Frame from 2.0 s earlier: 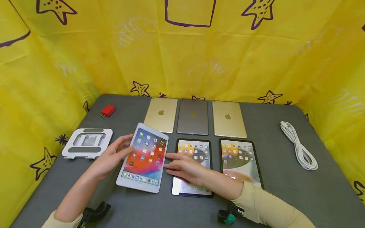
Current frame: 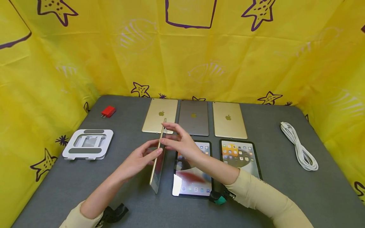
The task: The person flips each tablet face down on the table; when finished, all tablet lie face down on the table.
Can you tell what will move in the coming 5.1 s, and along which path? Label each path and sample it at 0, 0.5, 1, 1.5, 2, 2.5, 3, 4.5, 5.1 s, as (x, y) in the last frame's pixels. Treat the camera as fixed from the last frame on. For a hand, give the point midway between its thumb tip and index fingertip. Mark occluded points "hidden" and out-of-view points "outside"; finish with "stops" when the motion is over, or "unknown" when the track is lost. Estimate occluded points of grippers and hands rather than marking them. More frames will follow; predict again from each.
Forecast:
gold tablet with white bezel: (159, 156) (164, 156) (169, 156) (167, 158) (159, 160) (151, 162) (147, 161) stops
left hand: (158, 146) (158, 147) (157, 146) (151, 146) (142, 147) (134, 147) stops
right hand: (159, 132) (166, 134) (178, 136) (180, 145) (175, 150) (170, 155) (167, 157) (165, 156) (164, 158)

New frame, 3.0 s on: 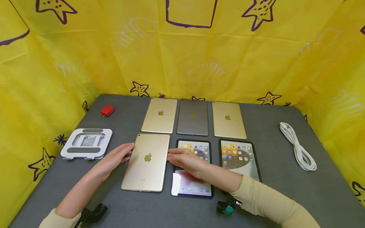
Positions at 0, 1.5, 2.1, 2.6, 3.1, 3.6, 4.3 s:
left hand: (131, 146) (131, 146) (132, 146) (135, 147) (159, 150) (174, 155) (171, 153)
right hand: (166, 157) (165, 155) (163, 158) (163, 159) (183, 149) (212, 154) (213, 159)

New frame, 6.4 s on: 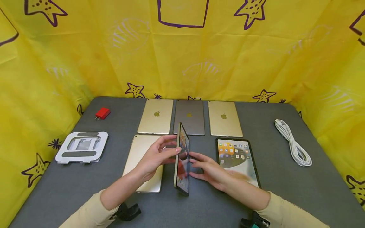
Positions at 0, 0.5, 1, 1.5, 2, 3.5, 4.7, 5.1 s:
silver tablet with black bezel: (182, 159) (185, 158) (187, 157) (189, 157) (193, 157) (200, 163) (191, 165) (189, 165)
left hand: (176, 144) (183, 144) (186, 145) (187, 146) (196, 159) (188, 163) (174, 152) (173, 149)
right hand: (189, 159) (189, 144) (185, 127) (185, 127) (191, 128) (211, 147) (207, 157) (206, 157)

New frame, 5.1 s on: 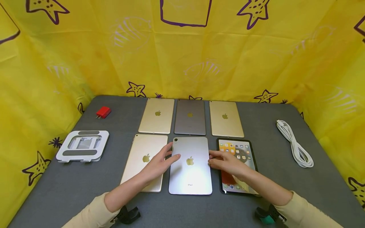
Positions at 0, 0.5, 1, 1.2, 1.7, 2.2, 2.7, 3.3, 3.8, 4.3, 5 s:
left hand: (174, 149) (173, 147) (172, 147) (172, 146) (172, 145) (183, 149) (205, 154) (215, 157) (213, 156) (215, 157) (213, 154)
right hand: (207, 157) (206, 158) (205, 158) (206, 158) (206, 158) (211, 154) (240, 149) (255, 158) (254, 157) (254, 157) (244, 157)

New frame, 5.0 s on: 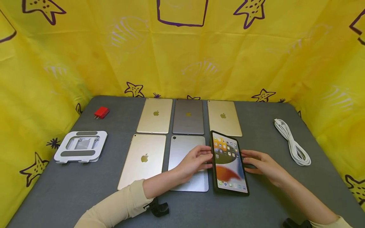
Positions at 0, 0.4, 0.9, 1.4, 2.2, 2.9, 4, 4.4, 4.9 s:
silver tablet with black bezel: (229, 163) (222, 160) (219, 158) (219, 157) (223, 155) (225, 156) (231, 158) (234, 161) (237, 163)
left hand: (211, 153) (211, 150) (212, 147) (215, 146) (219, 147) (237, 185) (241, 182) (224, 162) (221, 159)
right hand: (242, 156) (229, 156) (223, 156) (218, 152) (214, 124) (220, 124) (234, 142) (242, 146) (249, 152)

